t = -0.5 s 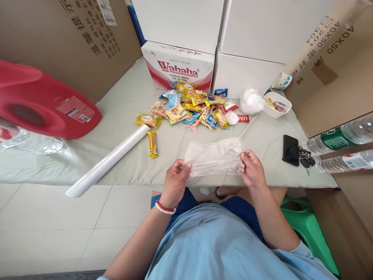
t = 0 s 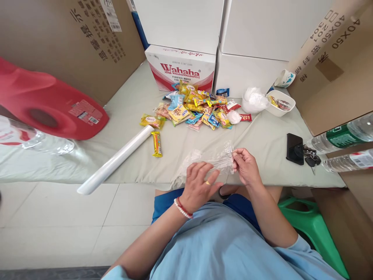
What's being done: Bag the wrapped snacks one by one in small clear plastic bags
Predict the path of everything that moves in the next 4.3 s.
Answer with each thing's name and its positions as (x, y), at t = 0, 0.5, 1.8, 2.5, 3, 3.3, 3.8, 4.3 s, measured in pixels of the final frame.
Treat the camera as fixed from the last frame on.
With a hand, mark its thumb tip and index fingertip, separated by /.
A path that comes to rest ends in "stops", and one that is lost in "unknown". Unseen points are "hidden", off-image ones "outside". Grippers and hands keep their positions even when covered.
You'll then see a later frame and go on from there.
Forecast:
clear plastic wrap: (210, 162) (219, 164) (207, 170) (203, 167) (210, 162) (204, 160) stops
left hand: (218, 182)/(220, 174) (209, 160)/(208, 162) (186, 198)/(193, 195) (173, 150)/(172, 154) (190, 166)/(189, 154) (190, 175)/(186, 153) (187, 186)/(184, 152) (186, 185)/(185, 153)
right hand: (232, 152)/(234, 154) (234, 154)/(233, 156) (226, 153)/(230, 156) (218, 141)/(223, 145) (227, 147)/(229, 139) (223, 142)/(218, 134) (200, 136)/(200, 130) (204, 121)/(210, 124)

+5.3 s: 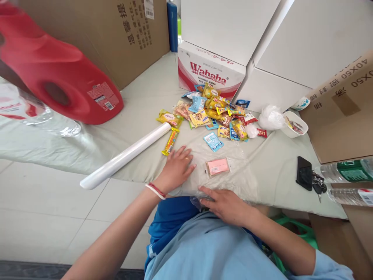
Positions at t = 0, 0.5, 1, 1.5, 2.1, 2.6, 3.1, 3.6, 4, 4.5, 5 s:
clear plastic wrap: (221, 173) (221, 170) (209, 169) (212, 169) (221, 172) (218, 174) (218, 175) (219, 175) (219, 174) (216, 175) (215, 174)
pink snack packet: (182, 110) (182, 110) (184, 108) (207, 157) (237, 166) (216, 169) (219, 167) (220, 166) (229, 164) (211, 164) (217, 166)
left hand: (193, 165)/(196, 157) (194, 165)/(196, 159) (203, 174)/(199, 157) (202, 173)/(198, 156) (206, 184)/(199, 158) (206, 183)/(199, 158) (206, 184)/(199, 158) (206, 184)/(200, 158) (206, 184)/(199, 158) (206, 184)/(198, 157) (201, 183)/(200, 162)
right hand: (211, 209)/(201, 203) (203, 206)/(195, 195) (189, 115)/(185, 113) (212, 150)/(216, 155) (244, 161)/(242, 166) (218, 180)/(211, 164) (223, 165)/(218, 162) (228, 176)/(219, 167) (234, 169)/(228, 162) (214, 172)/(208, 161) (221, 183)/(218, 163)

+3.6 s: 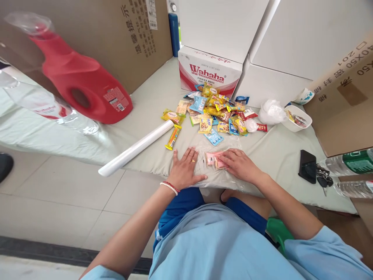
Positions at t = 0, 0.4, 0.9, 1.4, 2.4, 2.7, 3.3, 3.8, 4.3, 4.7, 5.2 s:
clear plastic wrap: (218, 167) (219, 167) (216, 168) (215, 165) (214, 152) (216, 150) (220, 155) (222, 155) (217, 160) (210, 159) (213, 163)
pink snack packet: (210, 159) (210, 159) (210, 159) (210, 159) (210, 159) (210, 159) (221, 158) (219, 157) (215, 159) (213, 161) (212, 163)
pink snack packet: (220, 159) (228, 157) (211, 158) (216, 159) (217, 158) (217, 158) (221, 158) (219, 157) (216, 158) (213, 161) (212, 162)
left hand: (206, 175)/(200, 152) (206, 175)/(200, 152) (206, 175)/(198, 151) (201, 174)/(200, 155) (186, 155)/(183, 153) (206, 171)/(215, 166) (216, 160)/(217, 160) (211, 151)/(213, 153) (206, 154)/(205, 147) (200, 140)/(202, 131) (202, 159)/(204, 159)
right hand: (227, 168)/(218, 160) (232, 160)/(226, 154) (213, 164)/(207, 154) (219, 173)/(216, 154) (237, 152)/(237, 152) (227, 139)/(224, 133) (228, 144)/(228, 146) (218, 142)/(219, 144) (223, 164)/(214, 165) (220, 173)/(211, 174) (215, 177)/(209, 167)

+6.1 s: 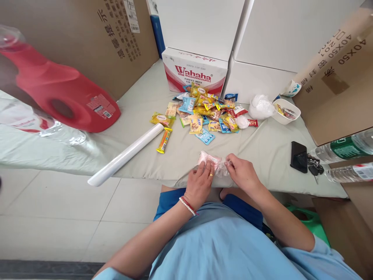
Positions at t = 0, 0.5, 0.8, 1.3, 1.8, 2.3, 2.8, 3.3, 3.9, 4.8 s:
clear plastic wrap: (213, 164) (202, 160) (208, 161) (243, 155) (285, 104) (286, 105) stops
pink snack packet: (209, 161) (202, 160) (207, 160) (244, 154) (285, 103) hidden hidden hidden hidden hidden
pink snack packet: (209, 160) (202, 159) (207, 159) (245, 154) (285, 103) hidden hidden hidden hidden hidden
clear plastic wrap: (242, 121) (242, 121) (242, 121) (242, 121) (242, 121) (242, 121) (242, 121) (238, 136) (240, 150) (227, 155)
left hand: (208, 176)/(214, 165) (196, 161)/(198, 156) (208, 162)/(204, 156) (219, 176)/(228, 165) (199, 167)/(204, 161) (200, 166)/(205, 163) (201, 155)/(204, 156) (208, 159)/(207, 157) (216, 154)/(213, 160) (220, 151)/(215, 157)
right hand: (226, 163)/(224, 164) (208, 157)/(208, 159) (215, 161)/(212, 162) (257, 154)/(252, 157) (294, 94)/(287, 101) (275, 103)/(271, 106) (256, 131)/(254, 130) (241, 139)/(238, 138) (250, 148)/(250, 152) (240, 153)/(240, 149)

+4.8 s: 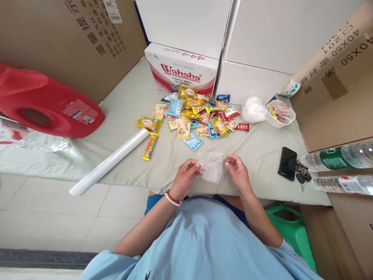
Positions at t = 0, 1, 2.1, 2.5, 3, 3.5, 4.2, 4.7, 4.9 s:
clear plastic wrap: (211, 166) (195, 161) (195, 167) (202, 175) (205, 171) (201, 166) (213, 168) (206, 170) (204, 172)
left hand: (202, 164)/(199, 168) (188, 161)/(188, 173) (167, 161)/(165, 167) (193, 165)/(189, 166) (182, 159)/(179, 161) (171, 165)/(163, 157) (187, 160)/(193, 159) (191, 167)/(191, 154) (192, 166)/(190, 153)
right hand: (225, 164)/(227, 158) (202, 166)/(199, 165) (214, 174)/(210, 175) (216, 167)/(216, 169) (228, 167)/(232, 156) (221, 154)/(221, 150) (186, 193)/(176, 189) (191, 130)/(191, 128) (184, 128)/(189, 121)

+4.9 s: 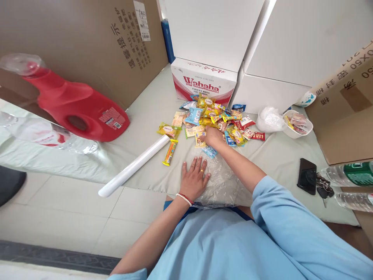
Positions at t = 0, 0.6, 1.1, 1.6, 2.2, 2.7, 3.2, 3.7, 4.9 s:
clear plastic wrap: (221, 180) (223, 178) (219, 179) (219, 177) (217, 179) (217, 181) (216, 178) (216, 172) (223, 170)
yellow snack packet: (200, 138) (213, 172) (218, 170) (217, 175) (217, 175) (217, 175) (217, 175) (217, 175) (224, 173)
yellow snack packet: (220, 139) (220, 139) (220, 139) (219, 136) (214, 169) (216, 173) (219, 173) (219, 173) (223, 170)
left hand: (209, 174)/(207, 160) (207, 174)/(207, 161) (204, 171)/(203, 158) (204, 171)/(203, 158) (204, 172)/(203, 159) (203, 173)/(202, 161) (196, 211)/(206, 189) (194, 174)/(193, 179) (219, 176)/(223, 171)
right hand: (201, 136)/(206, 129) (213, 178)/(210, 170) (219, 172)/(217, 164) (219, 140)/(222, 133) (212, 181)/(211, 164) (218, 180)/(212, 167) (232, 212)/(227, 190) (237, 170)/(239, 174) (221, 154)/(218, 153)

